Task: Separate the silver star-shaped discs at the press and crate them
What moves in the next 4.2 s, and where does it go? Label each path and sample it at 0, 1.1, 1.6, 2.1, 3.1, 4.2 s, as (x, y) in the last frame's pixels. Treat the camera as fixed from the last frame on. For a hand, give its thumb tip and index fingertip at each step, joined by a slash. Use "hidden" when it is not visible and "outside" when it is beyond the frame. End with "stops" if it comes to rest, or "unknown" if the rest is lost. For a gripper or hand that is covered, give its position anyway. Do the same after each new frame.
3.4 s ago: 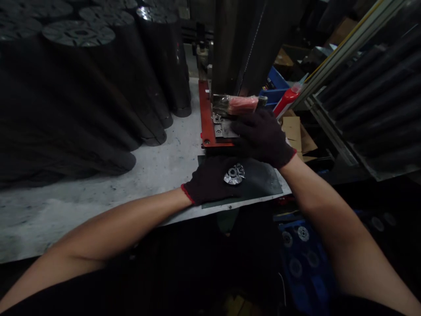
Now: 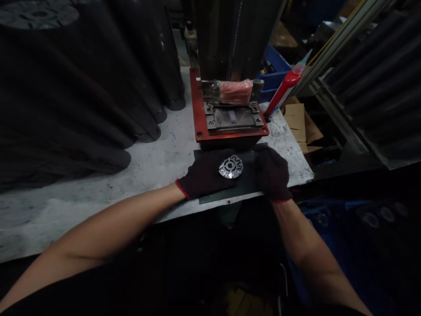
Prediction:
right hand: (257, 154)/(245, 152) (241, 168)/(234, 168) (232, 131)/(229, 124) (247, 161)/(239, 164) (239, 171)/(232, 168) (240, 153)/(236, 162)

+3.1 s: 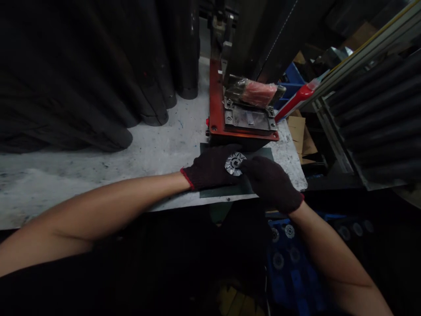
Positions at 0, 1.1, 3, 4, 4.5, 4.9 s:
left hand: (242, 176)/(243, 151) (238, 177)/(239, 147) (235, 179)/(237, 145) (236, 179)/(238, 146) (237, 178)/(236, 145) (240, 180)/(242, 149)
right hand: (246, 170)/(238, 166) (248, 152)/(242, 161) (260, 160)/(252, 159) (277, 143)/(263, 143) (246, 159)/(239, 163) (248, 154)/(239, 141)

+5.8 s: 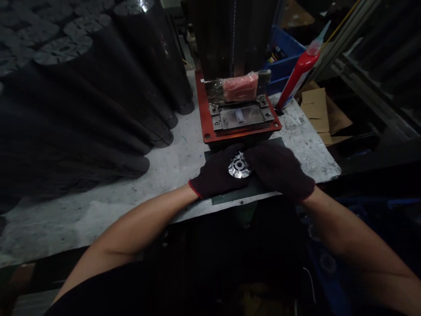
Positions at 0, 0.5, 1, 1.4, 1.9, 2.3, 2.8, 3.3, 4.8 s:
left hand: (246, 180)/(243, 145) (246, 181)/(241, 145) (247, 180)/(241, 146) (248, 184)/(241, 145) (245, 179)/(240, 143) (245, 178)/(243, 145) (244, 177)/(253, 158) (245, 179)/(250, 151) (245, 183)/(243, 145)
right hand: (248, 152)/(244, 153) (252, 144)/(246, 153) unknown

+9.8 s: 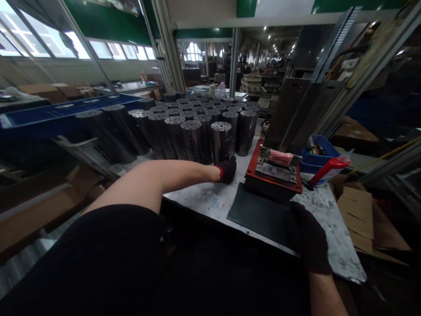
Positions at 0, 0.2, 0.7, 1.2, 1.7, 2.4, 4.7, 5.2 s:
silver star-patterned disc: (221, 124) (221, 126) (224, 132) (234, 153) (259, 207) (260, 205) stops
tall stack of metal discs: (220, 148) (220, 150) (220, 157) stops
right hand: (290, 214)/(289, 205) (289, 214)/(291, 205) (289, 214)/(290, 205) (283, 193)/(286, 183) (266, 177)/(269, 168) (270, 200)/(265, 207) (262, 186)/(263, 177) (276, 205)/(272, 201)

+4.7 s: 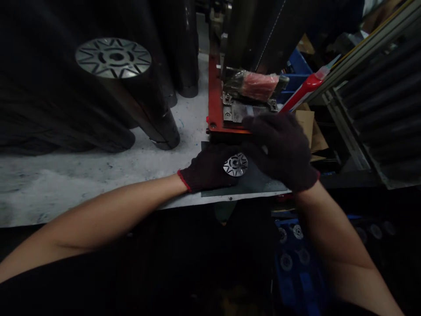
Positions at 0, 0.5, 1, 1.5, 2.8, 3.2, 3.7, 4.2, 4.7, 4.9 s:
right hand: (240, 143)/(237, 129) (257, 160)/(250, 154) (243, 164)/(237, 164) (247, 126)/(245, 120) (244, 152)/(239, 161) (247, 157)/(238, 143) (269, 152)/(258, 147) (246, 160)/(239, 161) (250, 166)/(241, 162) (246, 163)/(239, 163)

